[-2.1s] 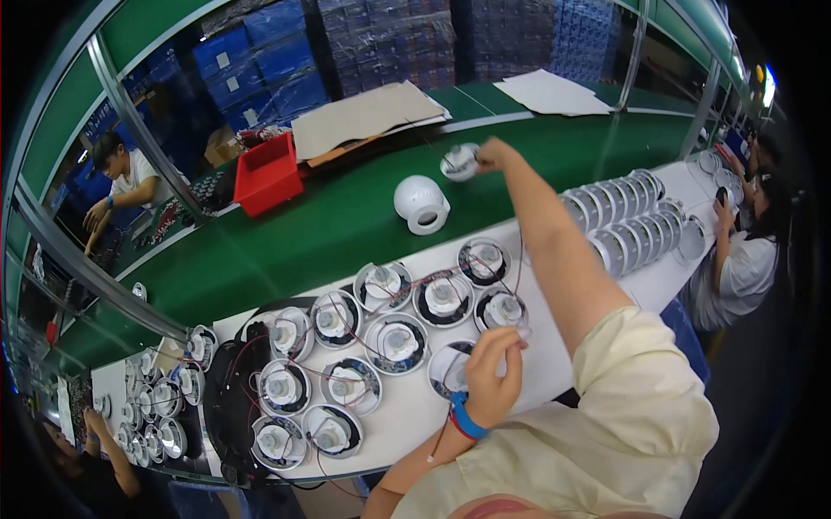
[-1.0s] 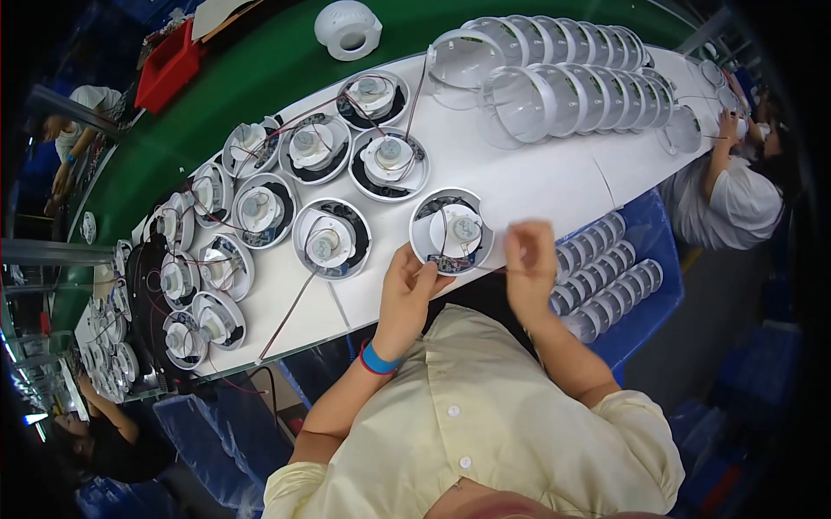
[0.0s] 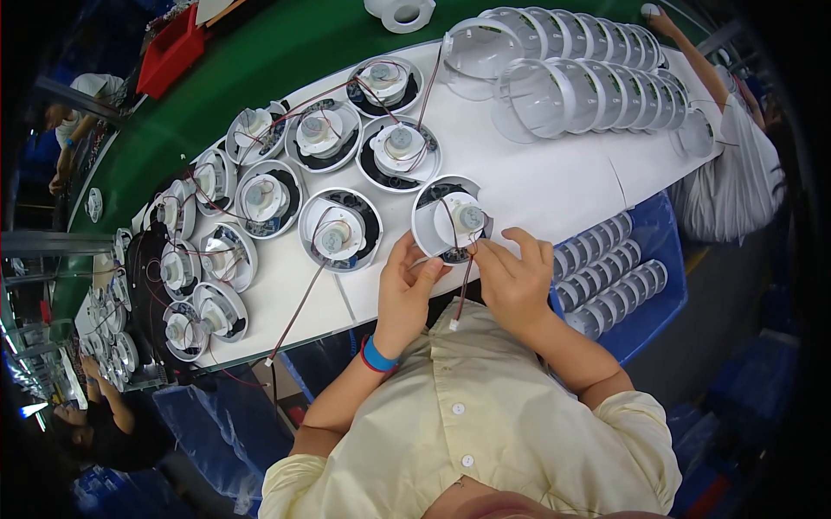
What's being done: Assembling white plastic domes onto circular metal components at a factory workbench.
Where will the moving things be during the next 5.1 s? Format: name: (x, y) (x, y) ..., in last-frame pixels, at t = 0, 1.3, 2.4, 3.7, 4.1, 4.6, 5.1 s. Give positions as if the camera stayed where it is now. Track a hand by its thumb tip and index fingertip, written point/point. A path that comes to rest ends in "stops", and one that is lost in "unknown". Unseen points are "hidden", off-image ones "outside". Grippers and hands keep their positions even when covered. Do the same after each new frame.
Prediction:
round speaker base with wires: (449, 218) (454, 205) (454, 205) (454, 205) (469, 218) (476, 206) (476, 215)
white plastic dome with ring foot: (530, 99) (568, 94) (560, 222) (545, 232) (552, 238) (527, 239) (506, 221)
left hand: (440, 258)/(429, 227) (504, 216)/(497, 192) (509, 209)/(501, 203) (435, 262)/(404, 221) (447, 246)/(423, 196) (466, 245)/(445, 190) (488, 265)/(470, 193)
right hand: (483, 258)/(478, 246) (549, 106)/(551, 65) (579, 246)/(545, 172) (539, 273)/(545, 186) (539, 279)/(559, 192) (501, 280)/(560, 200) (477, 266)/(546, 186)

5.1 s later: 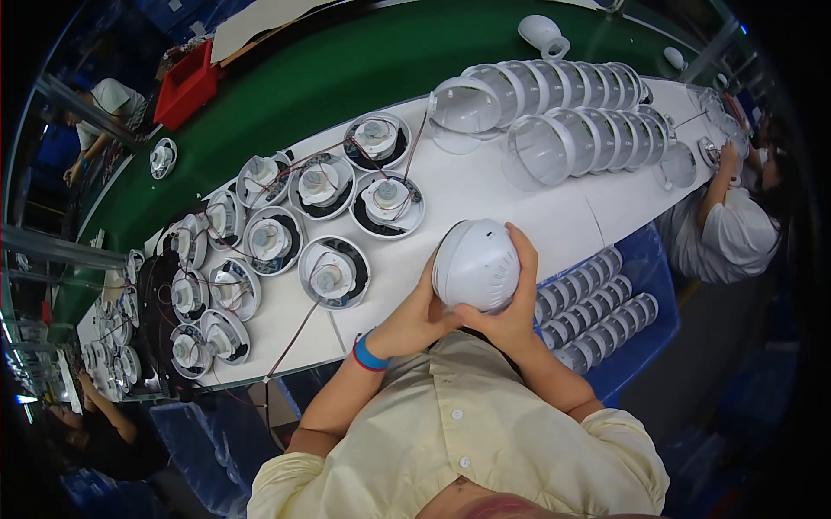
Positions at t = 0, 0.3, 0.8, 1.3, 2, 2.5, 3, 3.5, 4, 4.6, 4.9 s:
round speaker base with wires: (443, 263) (415, 283) (411, 260) hidden hidden hidden hidden hidden hidden hidden hidden
white plastic dome with ring foot: (480, 266) (456, 280) (452, 243) (459, 210) (371, 61) (419, 39) stops
round speaker base with wires: (164, 158) (164, 158) (164, 158) (164, 158) (164, 158) (164, 158) (213, 115) (422, 264) stops
white plastic dome with ring foot: (540, 151) (540, 151) (540, 151) (540, 151) (540, 151) (540, 151) (540, 151) (540, 151) (542, 148) (518, 224) (505, 200)
left hand: (464, 306)/(449, 241) (394, 254)/(437, 225) (386, 219)/(434, 215) (390, 200)/(430, 196) (462, 283)/(470, 272) (466, 280)/(473, 267) (449, 268)/(461, 255) (504, 320)/(517, 291) (523, 328)/(533, 305) (464, 270)/(470, 256) (452, 258)/(448, 247)
right hand: (454, 307)/(515, 233) (433, 331)/(487, 254) (451, 257)/(454, 206) (468, 198)/(442, 173) (349, 35)/(358, 44) (252, 102)/(262, 79) (267, 90)/(269, 94) (477, 253)/(466, 244) (561, 144)/(558, 114) (525, 267)/(528, 181) (519, 231)/(516, 163)

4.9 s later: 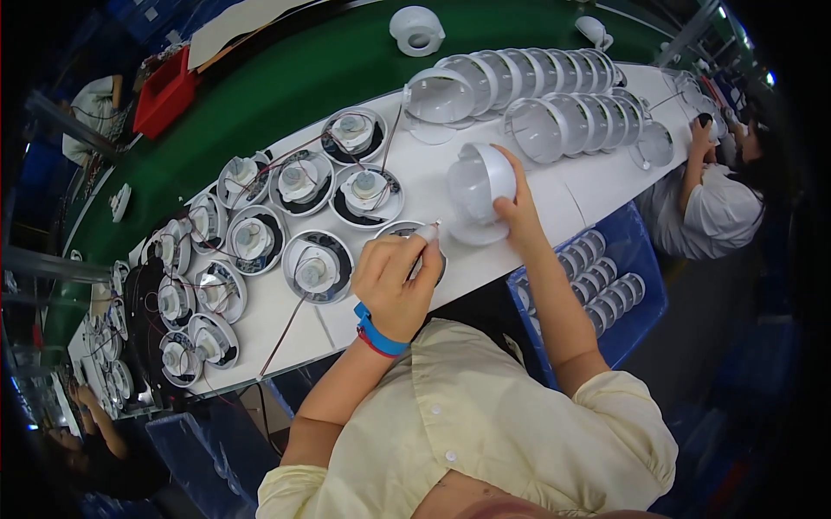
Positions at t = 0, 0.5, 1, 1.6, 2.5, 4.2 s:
round speaker base with wires: (410, 249) (410, 249) (410, 249) (410, 249) (420, 259) (385, 239)
white plastic dome with ring foot: (483, 186) (493, 270) (487, 273) (492, 274) (487, 246) (424, 230)
left hand: (434, 243)/(429, 231) (454, 250)/(445, 247) (456, 256)/(449, 253) (440, 274)/(434, 269) (412, 284)/(389, 235) (367, 201)/(424, 204)
right hand: (498, 213)/(492, 150) (535, 292)/(480, 218) (508, 308)/(479, 223) (498, 316)/(487, 226) (478, 289)/(501, 205) (438, 220)/(423, 184)

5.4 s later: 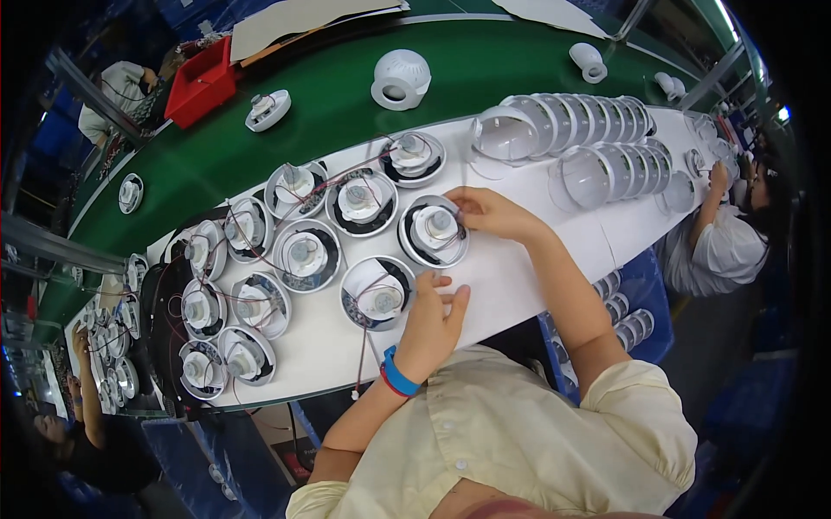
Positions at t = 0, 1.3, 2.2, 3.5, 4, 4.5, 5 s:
round speaker base with wires: (434, 231) (482, 270) (502, 260) (502, 260) (502, 260) (480, 268) (496, 264)
white plastic dome with ring foot: (583, 178) (583, 178) (557, 233) (557, 296) (562, 284) (569, 270) (567, 245)
left hand: (465, 292)/(440, 274) (505, 367)/(508, 352) (515, 279)/(514, 274) (522, 272)/(523, 267) (488, 270)/(470, 248) (453, 279)/(440, 250) (478, 296)/(461, 263)
right hand: (460, 224)/(444, 210) (491, 265)/(484, 253) (558, 273)/(560, 198) (574, 313)/(531, 249) (548, 321)/(548, 244) (531, 301)/(571, 237) (490, 307)/(505, 293)

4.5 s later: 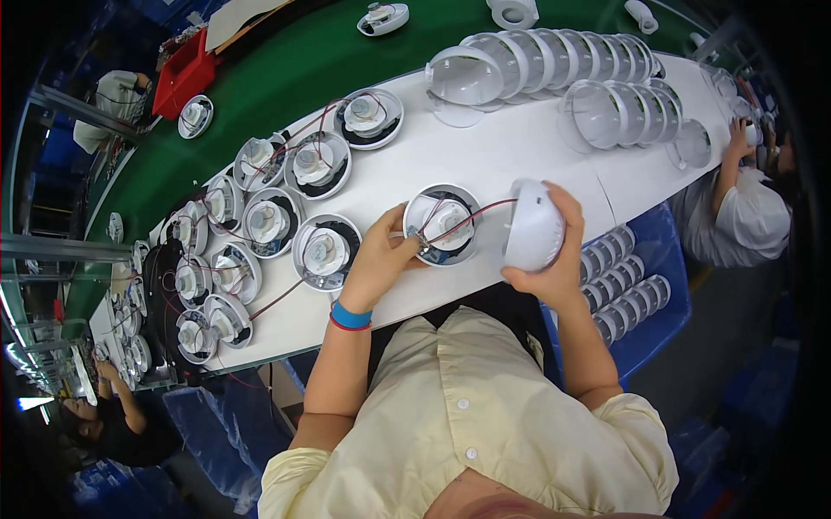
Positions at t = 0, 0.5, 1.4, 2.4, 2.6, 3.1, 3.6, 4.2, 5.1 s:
round speaker base with wires: (440, 224) (455, 220) (440, 209) (443, 195) (436, 190) (413, 177) (417, 195) (384, 209) hidden
white plastic dome with ring foot: (534, 226) (528, 195) (528, 195) (528, 195) (528, 195) (475, 191) (453, 192) (400, 208) (349, 25)
left hand: (418, 237)/(409, 207) (448, 254)/(429, 219) (449, 253)/(417, 202) (438, 225)/(403, 176) (432, 219)/(410, 173) (428, 206)/(402, 171) (451, 228)/(436, 168) (361, 172)/(417, 162) (438, 215)/(429, 186)
right hand: (503, 262)/(548, 187) (459, 267)/(473, 252) (471, 240)/(472, 236) (464, 241)/(472, 228) (518, 260)/(537, 208) (449, 232)/(504, 153) (441, 237)/(486, 159) (427, 235)/(444, 158) (377, 39)/(418, 5)

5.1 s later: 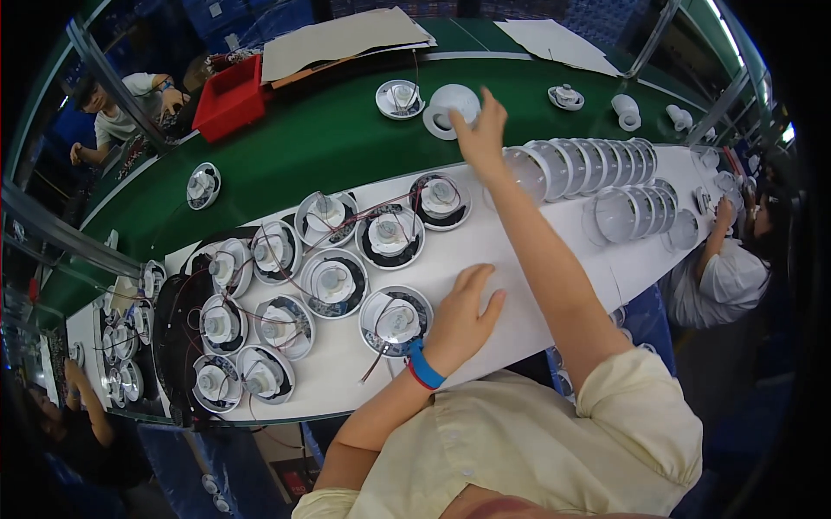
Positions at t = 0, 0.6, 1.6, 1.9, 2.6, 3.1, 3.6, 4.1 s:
white plastic dome with ring foot: (453, 110) (599, 136) stops
round speaker base with wires: (440, 201) (488, 242) (507, 304) stops
white plastic dome with ring foot: (522, 174) (522, 174) (543, 248) (563, 293) (542, 285) (550, 330) (543, 330) (551, 307)
left hand: (503, 296)/(494, 269) (484, 318)/(485, 297) (519, 318)/(529, 312) (515, 317)/(525, 307) (514, 309)/(526, 294) (531, 309)/(530, 304) (523, 316)/(530, 312) (437, 350)/(439, 338)
right hand: (452, 122)/(493, 99) (505, 227)/(489, 223) (571, 249)/(557, 222) (580, 329)/(587, 265) (572, 307)/(546, 247) (583, 355)/(546, 283) (568, 362)/(541, 286) (545, 349)/(555, 273)

